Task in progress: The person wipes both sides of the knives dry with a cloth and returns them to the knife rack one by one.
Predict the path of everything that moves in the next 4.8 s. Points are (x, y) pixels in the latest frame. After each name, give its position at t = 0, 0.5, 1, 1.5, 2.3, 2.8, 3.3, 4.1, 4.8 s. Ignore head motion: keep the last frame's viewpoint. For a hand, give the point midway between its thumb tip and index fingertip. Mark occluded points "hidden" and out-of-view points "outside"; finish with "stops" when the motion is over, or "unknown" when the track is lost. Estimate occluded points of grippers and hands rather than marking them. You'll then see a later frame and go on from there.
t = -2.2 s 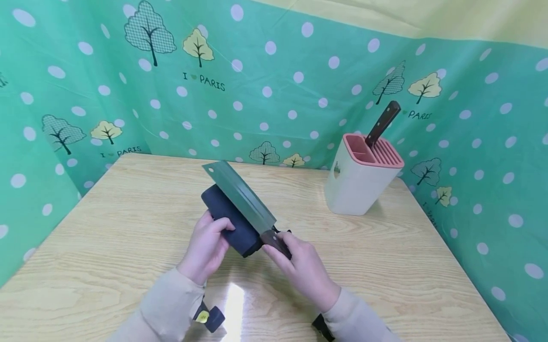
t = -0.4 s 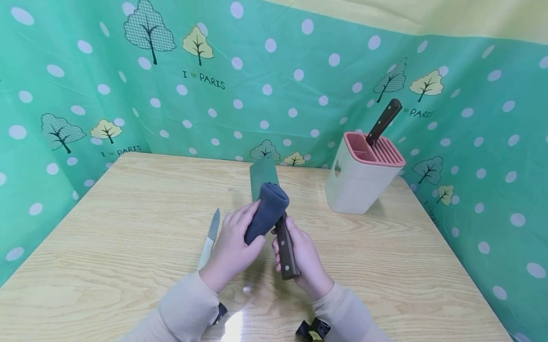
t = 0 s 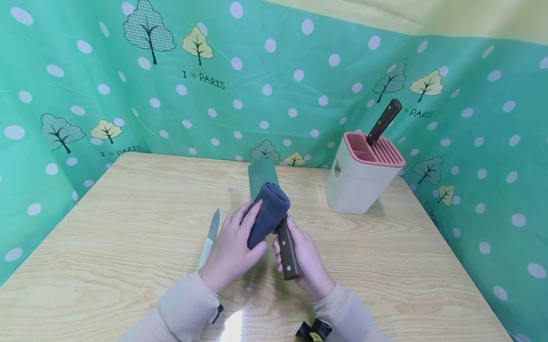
cleaver with dark wooden handle: (274, 209) (275, 209) (277, 203) (279, 198) (286, 195) (293, 190) (296, 187) (289, 192) (283, 193)
folded dark navy cloth: (268, 214) (270, 216) (269, 222) (268, 233) (280, 254) (286, 267) (287, 268) (278, 258) (270, 245)
left hand: (258, 220) (259, 226) (262, 230) (266, 235) (275, 265) (281, 274) (282, 275) (275, 254) (264, 239)
right hand: (277, 226) (280, 228) (279, 224) (278, 222) (288, 219) (296, 216) (297, 210) (290, 216) (276, 222)

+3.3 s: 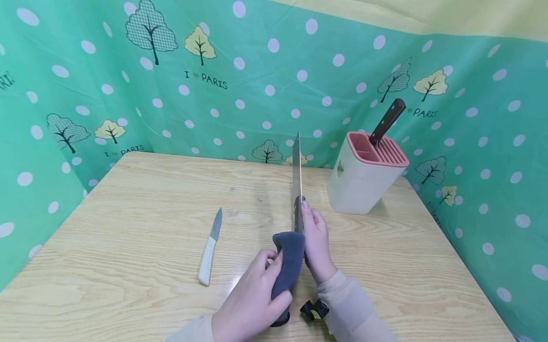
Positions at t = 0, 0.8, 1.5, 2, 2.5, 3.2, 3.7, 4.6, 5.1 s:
cleaver with dark wooden handle: (298, 188) (291, 193) (285, 194) (282, 195) (283, 197) (284, 194) (282, 191) (285, 194) (287, 194)
folded dark navy cloth: (289, 269) (280, 259) (271, 246) (265, 239) (257, 234) (256, 231) (255, 230) (242, 217) (246, 221)
left hand: (284, 276) (277, 255) (266, 240) (259, 234) (249, 228) (244, 228) (243, 226) (230, 216) (234, 218)
right hand: (299, 211) (292, 217) (278, 222) (274, 227) (278, 225) (288, 220) (287, 217) (283, 218) (282, 214)

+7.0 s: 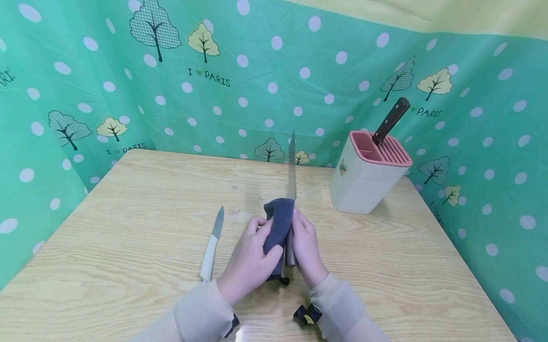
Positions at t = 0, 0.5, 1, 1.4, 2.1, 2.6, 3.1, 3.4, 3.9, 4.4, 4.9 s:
cleaver with dark wooden handle: (292, 191) (298, 189) (303, 188) (306, 187) (304, 188) (299, 191) (296, 194) (295, 195) (291, 197) (297, 193) (313, 184)
folded dark navy cloth: (279, 235) (286, 246) (289, 260) (291, 267) (290, 266) (286, 257) (281, 249) (280, 244) (277, 236) stops
left hand: (274, 231) (280, 245) (284, 259) (288, 268) (284, 261) (280, 250) (277, 243) (277, 237) (273, 227) (271, 230) (267, 230)
right hand: (285, 208) (292, 213) (296, 208) (301, 213) (299, 211) (296, 207) (292, 212) (291, 213) (290, 215) (302, 210) (322, 200)

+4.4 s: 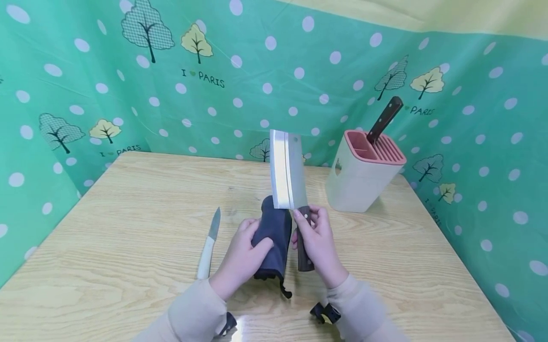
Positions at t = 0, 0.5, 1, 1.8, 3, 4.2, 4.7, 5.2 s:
cleaver with dark wooden handle: (293, 193) (309, 183) (325, 178) (376, 170) (456, 150) (428, 122) (405, 124) (394, 126)
folded dark navy cloth: (273, 237) (270, 237) (267, 236) (263, 236) (231, 233) (228, 233) (228, 234) (222, 234)
left hand: (267, 230) (263, 230) (259, 230) (255, 229) (215, 227) (212, 227) (213, 228) (207, 229)
right hand: (297, 209) (317, 200) (337, 194) (390, 174) (477, 148) (465, 85) (439, 72) (417, 90)

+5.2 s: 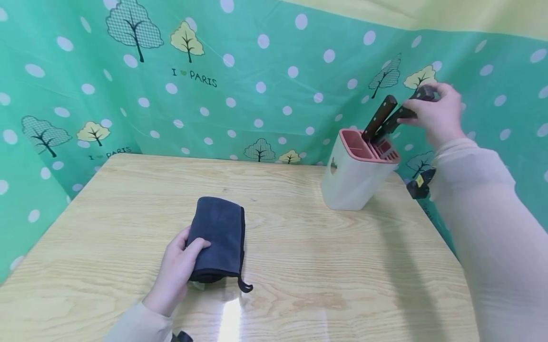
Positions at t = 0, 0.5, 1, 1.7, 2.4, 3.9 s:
folded dark navy cloth: (218, 237) (206, 238) (198, 238) (194, 234) (181, 233) (158, 235)
left hand: (201, 234) (189, 231) (180, 232) (175, 228) (161, 226) (138, 228)
right hand: (412, 89) (402, 99) (400, 102) (411, 94) (342, 113) (209, 240)

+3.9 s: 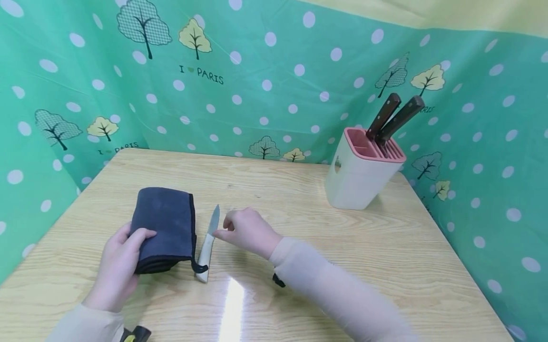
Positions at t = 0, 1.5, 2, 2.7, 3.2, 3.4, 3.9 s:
folded dark navy cloth: (164, 229) (167, 227) (175, 226) (204, 220) (225, 213) (232, 212) (258, 212)
small white-handled paring knife: (209, 242) (219, 243) (238, 218) (282, 199) (302, 204) (307, 206) (292, 200)
left hand: (146, 222) (149, 221) (158, 219) (189, 215) (210, 209) (218, 207) (245, 207)
right hand: (214, 235) (217, 255) (238, 230) (285, 209) (307, 215) (311, 217) (300, 215)

